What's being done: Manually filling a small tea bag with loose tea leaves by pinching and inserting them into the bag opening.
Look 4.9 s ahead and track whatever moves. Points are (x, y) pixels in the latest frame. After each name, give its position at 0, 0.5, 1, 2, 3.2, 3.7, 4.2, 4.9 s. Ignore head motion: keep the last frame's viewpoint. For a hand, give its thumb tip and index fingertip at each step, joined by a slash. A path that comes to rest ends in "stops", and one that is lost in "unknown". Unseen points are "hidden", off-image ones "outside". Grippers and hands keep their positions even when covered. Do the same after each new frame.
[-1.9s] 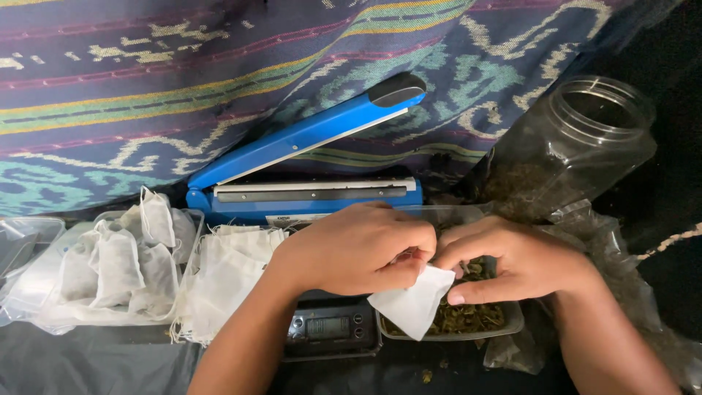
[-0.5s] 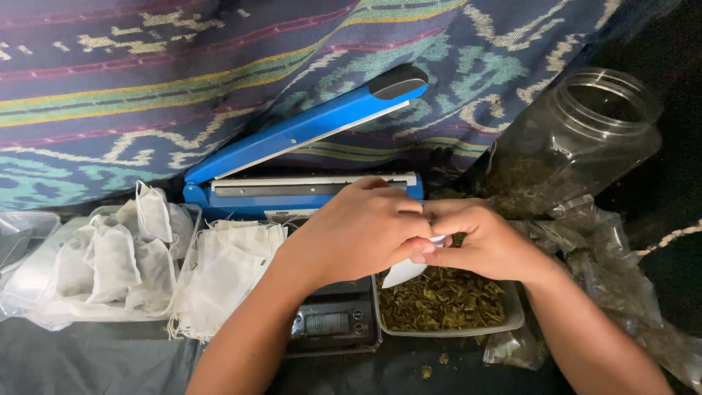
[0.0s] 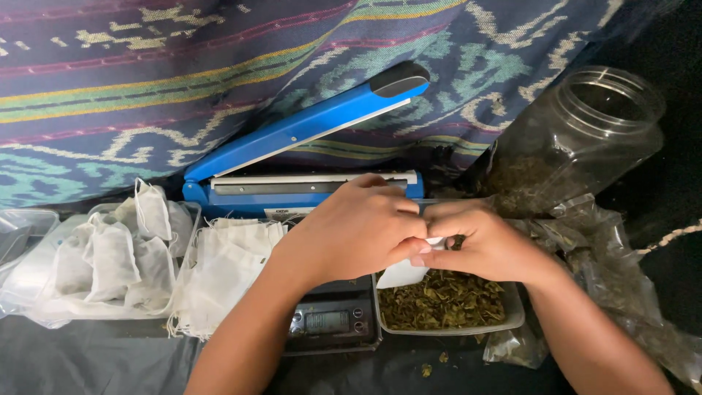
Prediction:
small white tea bag: (406, 267) (386, 229) (401, 221) (407, 219) (417, 234) (421, 238) (424, 230) (408, 222)
left hand: (423, 244)/(406, 249) (383, 214)/(361, 233) (385, 213)/(373, 235) (397, 205)/(384, 223) (411, 220)/(400, 235) (417, 223)/(403, 234) (416, 207)/(410, 223) (397, 199)/(387, 221)
right hand: (411, 261)/(433, 261) (438, 223)/(435, 216) (426, 260)/(423, 266) (445, 235)/(432, 212) (460, 217)/(458, 210) (450, 227)/(435, 197) (463, 228)/(450, 205) (432, 249)/(431, 259)

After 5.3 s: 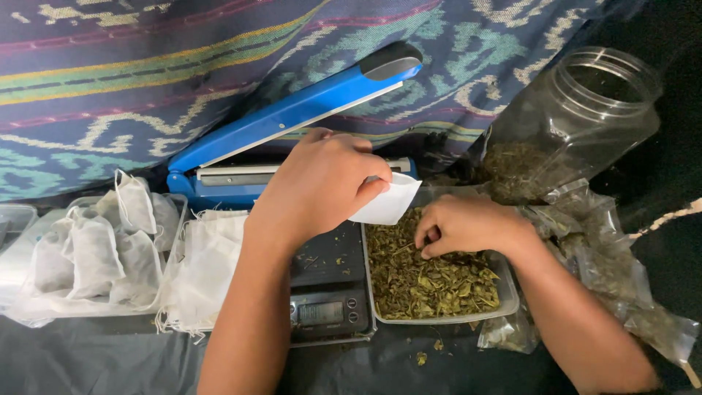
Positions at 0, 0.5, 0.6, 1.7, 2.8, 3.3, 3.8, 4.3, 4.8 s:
small white tea bag: (389, 201) (410, 216) (422, 224) (400, 205) (423, 226) (414, 218) (412, 209) (415, 212) (425, 228)
left hand: (384, 180)/(381, 192) (398, 191)/(389, 216) (410, 199)/(407, 220) (396, 184)/(392, 195) (414, 203)/(408, 224) (402, 193)/(395, 216) (406, 182)/(400, 197) (404, 185)/(394, 208) (419, 200)/(416, 221)
right hand: (426, 254)/(420, 251) (460, 206)/(458, 201) (453, 204)/(450, 195) (432, 239)/(417, 228) (453, 202)/(446, 193) (449, 199)/(439, 190) (431, 240)/(438, 230) (441, 223)/(440, 223) (455, 206)/(443, 197)

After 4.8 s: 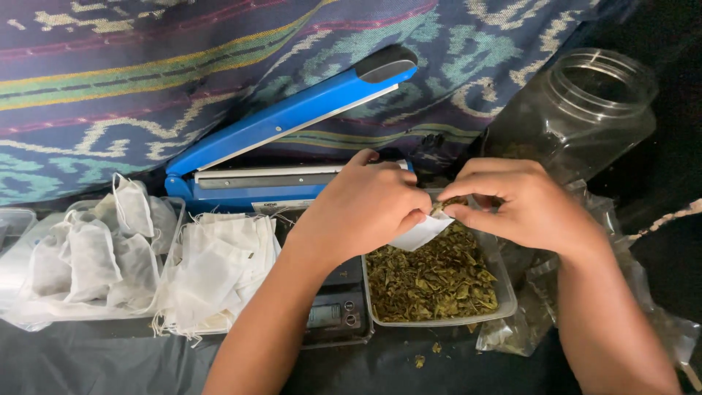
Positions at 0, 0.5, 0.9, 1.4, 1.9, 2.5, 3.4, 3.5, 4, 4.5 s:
small white tea bag: (421, 230) (420, 224) (409, 227) (407, 201) (410, 212) (414, 224) (401, 215) (402, 216) (411, 227) (404, 219)
left hand: (415, 202)/(412, 224) (411, 196)/(406, 220) (403, 193)/(392, 216) (395, 186)/(384, 211) (397, 188)/(386, 214) (408, 199)/(401, 221) (390, 189)/(385, 213) (391, 189)/(387, 214) (406, 201)/(401, 223) (398, 194)/(392, 217)
right hand: (450, 209)/(438, 199) (443, 205)/(433, 177) (433, 229)/(425, 221) (415, 249)/(393, 236) (449, 209)/(439, 196) (448, 210)/(431, 193) (436, 240)/(430, 248) (435, 235)/(445, 241) (441, 206)/(434, 198) (444, 200)/(433, 187)

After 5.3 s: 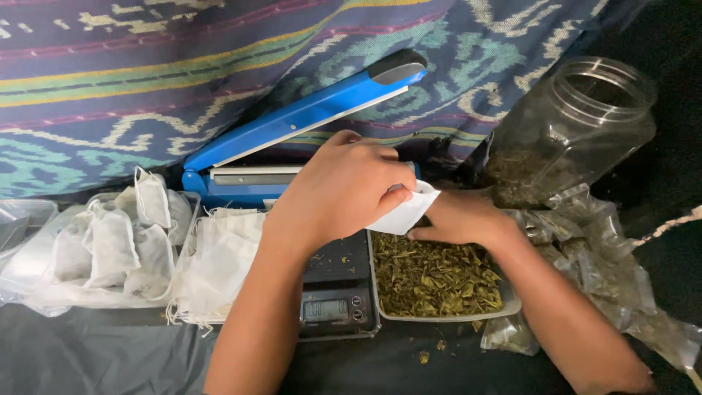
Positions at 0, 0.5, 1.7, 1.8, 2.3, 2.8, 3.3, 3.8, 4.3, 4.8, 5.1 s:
small white tea bag: (405, 211) (419, 225) (411, 217) (411, 219) (413, 222) (414, 228) (416, 220) (427, 205) (426, 213) (421, 226) (416, 223)
left hand: (399, 185)/(397, 202) (417, 196)/(413, 214) (403, 191)/(397, 211) (405, 191)/(400, 211) (405, 195)/(404, 215) (410, 198)/(405, 217) (411, 189)/(403, 210) (417, 184)/(407, 205) (416, 190)/(407, 205) (417, 199)/(406, 215) (411, 194)/(397, 208)
right hand: (412, 238)/(407, 205) (425, 223)/(441, 223) (445, 241)/(450, 228) (449, 240)/(431, 234) (455, 209)/(446, 198) (450, 204)/(440, 189) (443, 215)/(435, 188) (448, 189)/(443, 191) (448, 204)/(440, 201) (443, 220)/(458, 227) (440, 215)/(430, 210)

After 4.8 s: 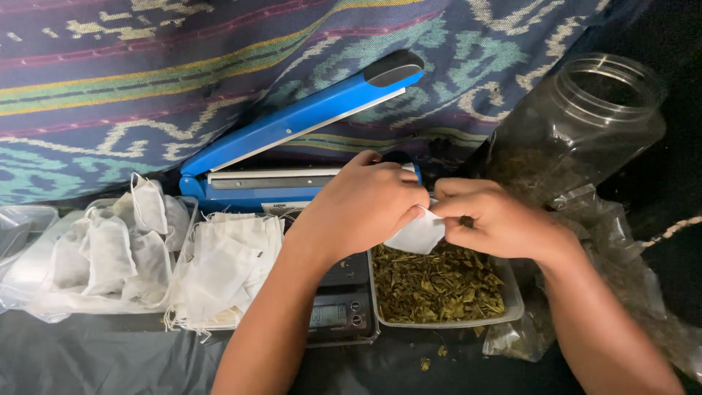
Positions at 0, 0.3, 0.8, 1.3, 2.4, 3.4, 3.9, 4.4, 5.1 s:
small white tea bag: (418, 232) (413, 229) (400, 204) (405, 217) (417, 229) (399, 207) (402, 209) (418, 225) (408, 186)
left hand: (414, 204)/(403, 220) (407, 199)/(393, 213) (392, 184)/(376, 208) (399, 199)/(389, 215) (413, 206)/(402, 222) (395, 187)/(382, 206) (397, 190)/(382, 211) (410, 205)/(412, 222) (407, 164)/(404, 173)
right hand: (441, 226)/(457, 232) (437, 220)/(427, 216) (439, 235)/(422, 217) (444, 225)/(433, 224) (452, 205)/(436, 186) (432, 235)/(420, 210) (430, 233)/(418, 228) (446, 202)/(428, 189) (439, 216)/(422, 199)

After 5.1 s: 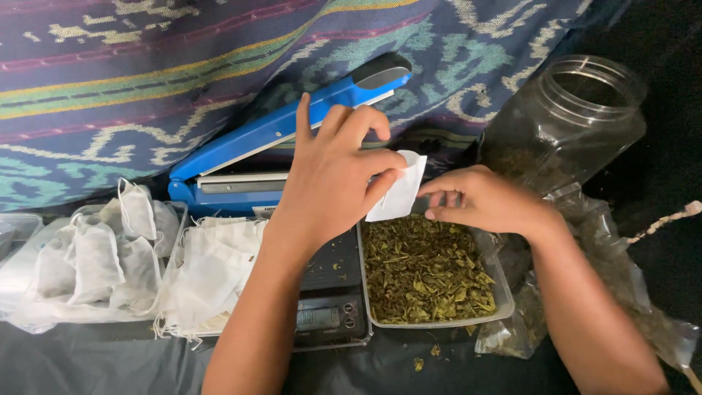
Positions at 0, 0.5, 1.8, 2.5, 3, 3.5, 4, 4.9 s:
small white tea bag: (398, 188) (403, 184) (412, 228) (392, 205) (398, 194) (415, 215) (413, 226) (415, 218)
left hand: (397, 165)/(394, 175) (404, 164)/(400, 176) (405, 209)/(409, 213) (379, 185)/(370, 212) (388, 176)/(386, 197) (400, 206)/(393, 227) (401, 208)/(396, 227) (400, 205)/(401, 220)
right hand: (430, 217)/(413, 200) (407, 251)/(394, 243) (429, 225)/(432, 223) (409, 237)/(410, 226) (413, 241)/(410, 243) (440, 199)/(429, 193) (438, 204)/(422, 183) (430, 215)/(428, 212)

